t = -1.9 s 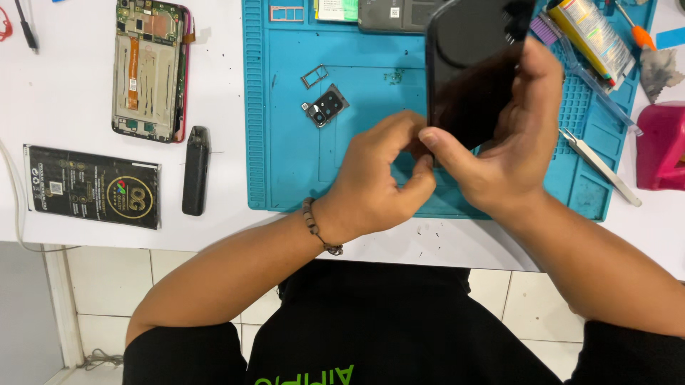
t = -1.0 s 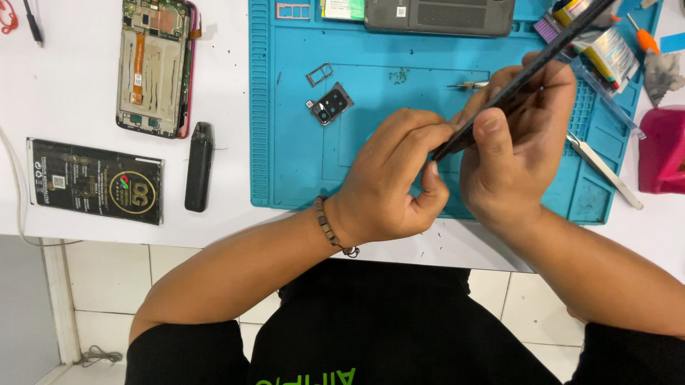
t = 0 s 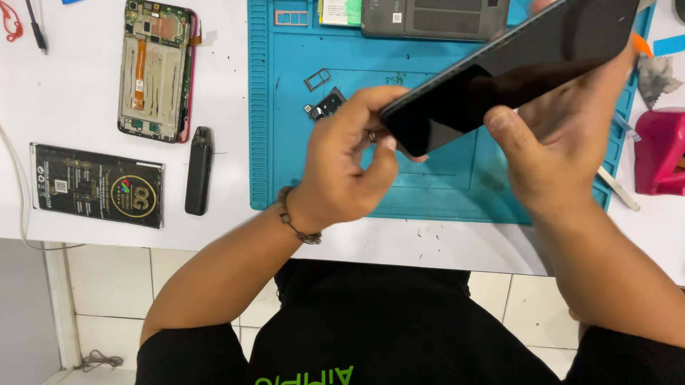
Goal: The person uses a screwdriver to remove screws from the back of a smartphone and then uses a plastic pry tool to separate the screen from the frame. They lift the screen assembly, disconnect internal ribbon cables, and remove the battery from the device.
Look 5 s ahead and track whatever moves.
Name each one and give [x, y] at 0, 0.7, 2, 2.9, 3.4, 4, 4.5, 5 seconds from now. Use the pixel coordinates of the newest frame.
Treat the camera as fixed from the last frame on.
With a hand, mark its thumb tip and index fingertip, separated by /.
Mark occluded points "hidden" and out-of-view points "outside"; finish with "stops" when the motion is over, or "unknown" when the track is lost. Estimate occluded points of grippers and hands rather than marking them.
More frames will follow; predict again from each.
black smartphone: [512, 71] [468, 125] [440, 89] [423, 82] [434, 71] [435, 57] [463, 59] [483, 65]
left hand: [395, 144]/[413, 109] [385, 142]/[415, 119] [367, 108]/[388, 73] [386, 120]/[404, 124] [405, 136]/[411, 137] [414, 146]/[412, 143] [411, 166]/[430, 126] [421, 167]/[447, 125]
right hand: [489, 126]/[588, 33] [447, 165]/[474, 82] [408, 148]/[480, 61] [428, 135]/[461, 58] [436, 124]/[475, 48] [410, 131]/[478, 44] [420, 122]/[475, 58] [448, 114]/[484, 77]

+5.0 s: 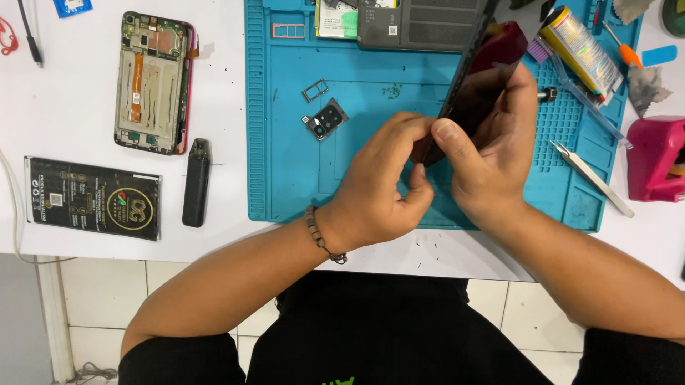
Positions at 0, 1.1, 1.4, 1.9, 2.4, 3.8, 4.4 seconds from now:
black smartphone: [478, 77] [482, 69] [458, 99] [448, 116] [449, 105] [438, 102] [421, 83]
left hand: [419, 177]/[445, 135] [398, 151]/[415, 105] [362, 133]/[394, 94] [374, 141]/[404, 100] [368, 148]/[400, 130] [357, 137]/[388, 132] [348, 107]/[366, 69]
right hand: [445, 126]/[480, 89] [469, 118]/[475, 77] [464, 163]/[564, 20] [450, 175]/[478, 66] [449, 165]/[495, 54] [437, 160]/[499, 58] [409, 145]/[485, 57]

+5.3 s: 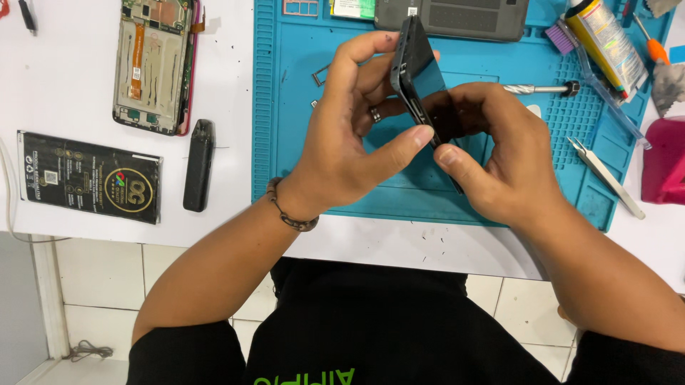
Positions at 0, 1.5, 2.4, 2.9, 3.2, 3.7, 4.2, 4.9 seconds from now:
black smartphone: [426, 96] [503, 74] [492, 83] [449, 109] [462, 107] [476, 80] [476, 76] [567, 68]
black phone back frame: hidden [498, 74] [487, 82] [434, 108] [429, 108] [398, 96] [384, 90] [371, 79]
black phone speaker module: hidden hidden hidden hidden hidden [457, 167] [460, 166] [527, 164]
left hand: [428, 138]/[402, 54] [462, 185]/[454, 153] [440, 182]/[458, 126] [456, 166]/[404, 48] [438, 156]/[411, 51] [382, 109]/[398, 52] [353, 64]/[381, 81] [359, 24]/[379, 24]
right hand: [439, 152]/[445, 106] [517, 118]/[461, 79] [486, 122]/[468, 93] [450, 163]/[416, 141] [460, 157]/[430, 149] [515, 105]/[428, 101] [476, 121]/[437, 103] [553, 117]/[533, 75]

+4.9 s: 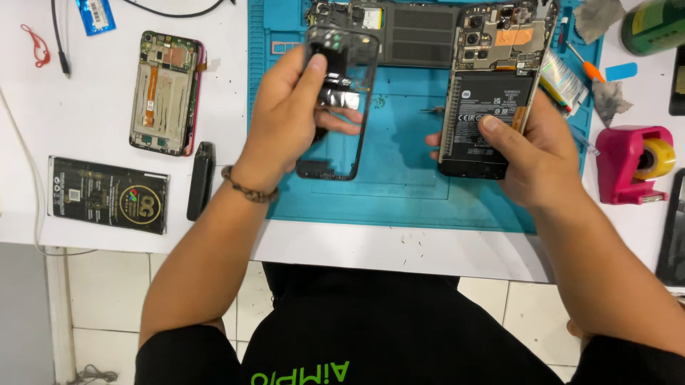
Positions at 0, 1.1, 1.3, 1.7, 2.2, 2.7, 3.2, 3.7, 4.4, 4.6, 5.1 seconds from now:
black smartphone: [492, 90] [448, 117] [426, 118] [398, 116] [407, 129] stops
black phone back frame: [336, 104] [381, 31] [370, 52] stops
black phone speaker module: [472, 169] [458, 188] [422, 191] [404, 184] [396, 195] [393, 195] stops
left hand: [324, 62]/[344, 61] [409, 21]/[428, 0] [383, 104]/[428, 89] [361, 105]/[417, 101] [366, 114]/[427, 122] [366, 116]/[422, 124] [368, 121]/[420, 129] [374, 125]/[422, 130] [369, 121]/[421, 128] [367, 118]/[423, 124] [367, 118]/[418, 122]
right hand: [483, 129]/[472, 96] [471, 149]/[452, 106] [445, 154]/[430, 116] [436, 122]/[453, 105] [438, 116]/[438, 110] [437, 119]/[439, 115] [435, 121]/[438, 117] [438, 125]/[441, 121] [438, 123]/[441, 123] [440, 124]/[443, 121] [439, 129]/[436, 119]

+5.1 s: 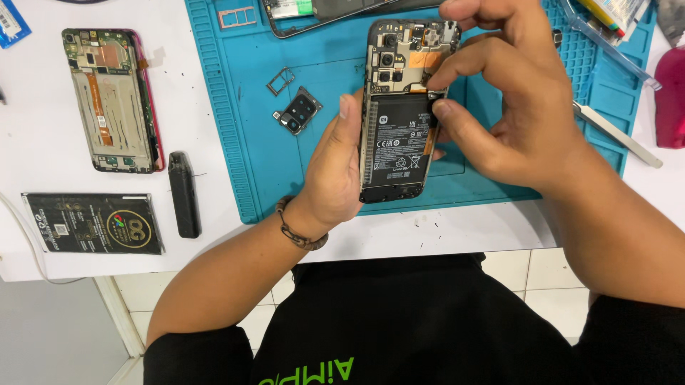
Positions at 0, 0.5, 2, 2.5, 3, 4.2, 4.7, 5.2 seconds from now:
black smartphone: [407, 110] [408, 114] [415, 161] [405, 143] [407, 144] stops
small triangular pry pick: [515, 81] [515, 81] [515, 81] [515, 81] hidden [478, 96] [474, 93] [465, 97]
black phone speaker module: [393, 192] [395, 193] [455, 106] [437, 99] [442, 102] [442, 95] [445, 101] [437, 99]
left hand: [349, 106]/[418, 94] [361, 114]/[420, 99] [419, 169]/[424, 129] [397, 141]/[406, 118] [402, 142]/[410, 122] [405, 136]/[413, 111] [407, 142]/[415, 114] [408, 144]/[413, 116]
right hand: [446, 104]/[441, 90] [439, 100]/[450, 89] [459, 109]/[469, 45] [529, 85]/[554, 61] [518, 102]/[520, 84] [480, 96]/[497, 83] [469, 98]/[489, 89] [459, 95]/[477, 99]

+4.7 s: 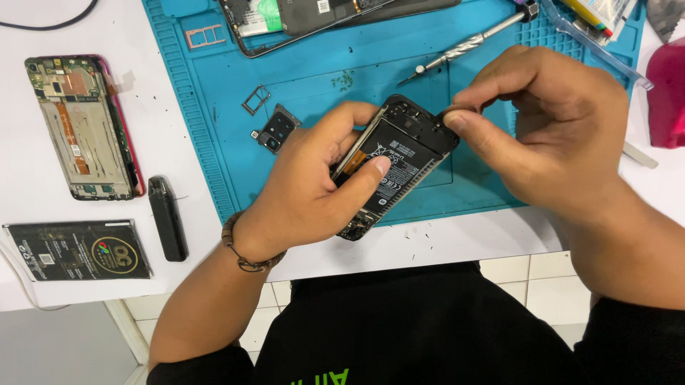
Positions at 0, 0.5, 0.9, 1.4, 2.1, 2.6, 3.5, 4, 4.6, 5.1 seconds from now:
black smartphone: [392, 166] [391, 166] [392, 170] [386, 184] [378, 183] [382, 176] [381, 174] [382, 174] [384, 175] [383, 167]
small triangular pry pick: [454, 111] [445, 116] [450, 106] [430, 143] [437, 143] hidden hidden hidden hidden hidden
black phone speaker module: [423, 122] [415, 119] [422, 127] [414, 153] [411, 150] [463, 113] [505, 45] [495, 57] [423, 44] [436, 46]
silver precision screwdriver: [467, 46] [467, 46] [467, 46] [467, 46] [467, 46] [467, 46] [467, 46] [467, 46] [432, 74] [471, 52]
left hand: [386, 167]/[393, 136] [387, 168]/[391, 136] [389, 170]/[395, 137] [401, 171]/[387, 157] [406, 171]/[388, 154] [393, 176]/[396, 140] [379, 171]/[401, 119] [380, 173]/[399, 119] [383, 176]/[393, 134] [372, 169]/[399, 110]
right hand: [449, 116]/[469, 107] [438, 114]/[457, 119] [444, 114]/[455, 105] [430, 143]/[436, 132] [427, 173]/[429, 144] [478, 127]/[490, 101] [528, 55]/[532, 42] [520, 65]/[523, 48] [449, 40]/[445, 63] [484, 122]/[482, 111]

